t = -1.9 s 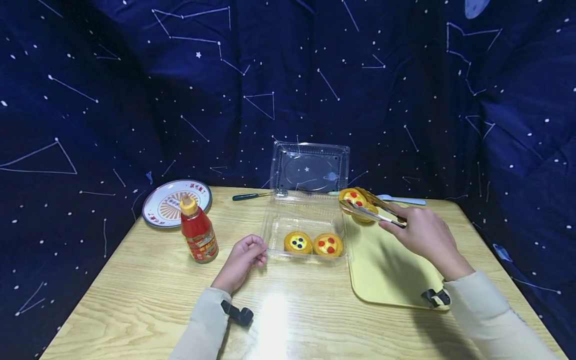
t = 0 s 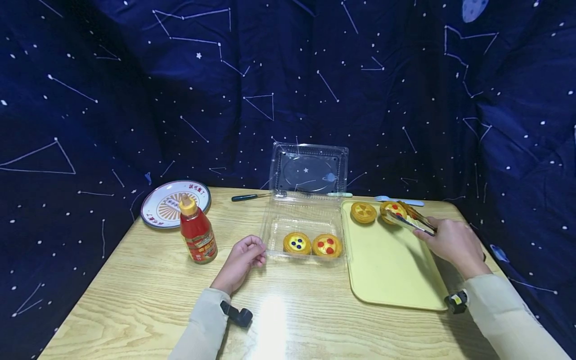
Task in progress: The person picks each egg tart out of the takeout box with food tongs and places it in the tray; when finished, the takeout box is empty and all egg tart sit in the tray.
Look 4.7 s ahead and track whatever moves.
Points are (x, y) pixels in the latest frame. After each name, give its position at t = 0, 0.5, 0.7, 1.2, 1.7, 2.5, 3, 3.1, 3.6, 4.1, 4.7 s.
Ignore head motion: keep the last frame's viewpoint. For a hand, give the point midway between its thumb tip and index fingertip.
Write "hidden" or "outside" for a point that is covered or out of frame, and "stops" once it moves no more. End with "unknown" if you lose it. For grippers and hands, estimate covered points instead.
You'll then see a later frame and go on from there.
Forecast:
metal food tongs: (416, 223) (415, 225) (414, 225) (409, 218) (380, 219) (353, 230) (341, 234) (340, 235) (334, 238) (329, 238) (329, 236)
right hand: (423, 224) (422, 227) (423, 228) (419, 222) (391, 223) (363, 230) (349, 235) (347, 236) (342, 238) (336, 239) (336, 238)

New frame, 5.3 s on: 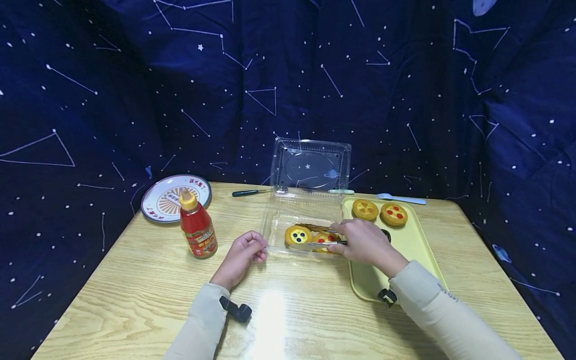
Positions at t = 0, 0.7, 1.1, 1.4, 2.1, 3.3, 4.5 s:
metal food tongs: (328, 237) (336, 230) (357, 224) (376, 224) (403, 231) (396, 242) (369, 233)
egg tart with blueberries: (299, 237) (305, 226) (326, 216) (343, 213) (371, 219) (368, 233) (365, 234)
right hand: (335, 238) (345, 231) (367, 226) (387, 226) (413, 234) (407, 244) (382, 237)

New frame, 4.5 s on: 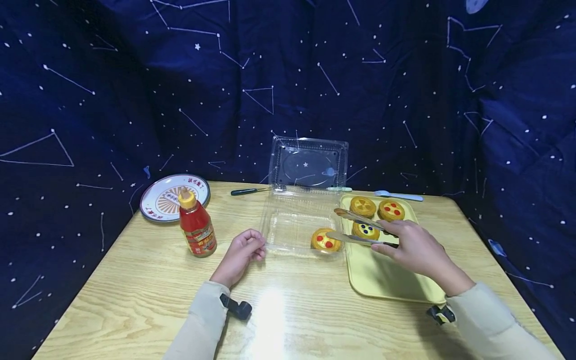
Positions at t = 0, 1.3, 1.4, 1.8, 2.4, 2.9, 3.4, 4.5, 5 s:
metal food tongs: (366, 230) (345, 235) (345, 235) (343, 236) (339, 237) (335, 233) (333, 230) (334, 231) (345, 227)
egg tart with red berries: (326, 241) (326, 241) (326, 241) (326, 241) (324, 240) (320, 236) (315, 233) (314, 232) (322, 224)
right hand: (380, 233) (358, 237) (358, 237) (355, 236) (349, 238) (345, 234) (342, 231) (344, 233) (355, 229)

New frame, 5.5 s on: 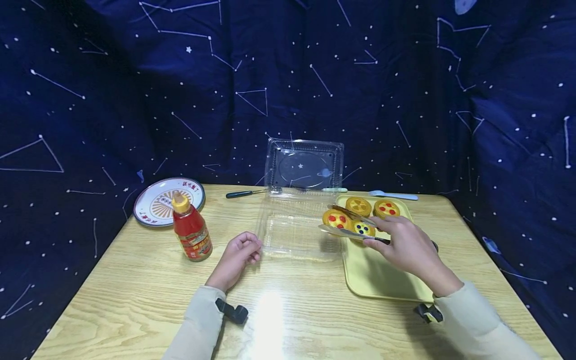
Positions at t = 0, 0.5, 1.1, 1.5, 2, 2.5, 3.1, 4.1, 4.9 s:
metal food tongs: (361, 226) (381, 229) (409, 235) (417, 238) (418, 240) (417, 243) (424, 230) (445, 227) (442, 236)
egg tart with red berries: (337, 221) (359, 221) (387, 227) (394, 229) (395, 230) (392, 234) stops
right hand: (372, 229) (393, 232) (422, 239) (429, 242) (429, 244) (427, 246) (436, 238) (452, 235) (447, 248)

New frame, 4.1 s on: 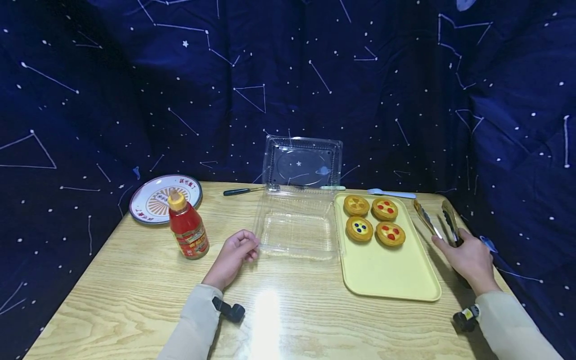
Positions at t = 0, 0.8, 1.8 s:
metal food tongs: (443, 226) (440, 235) (444, 240)
right hand: (450, 234) (445, 247) (454, 232)

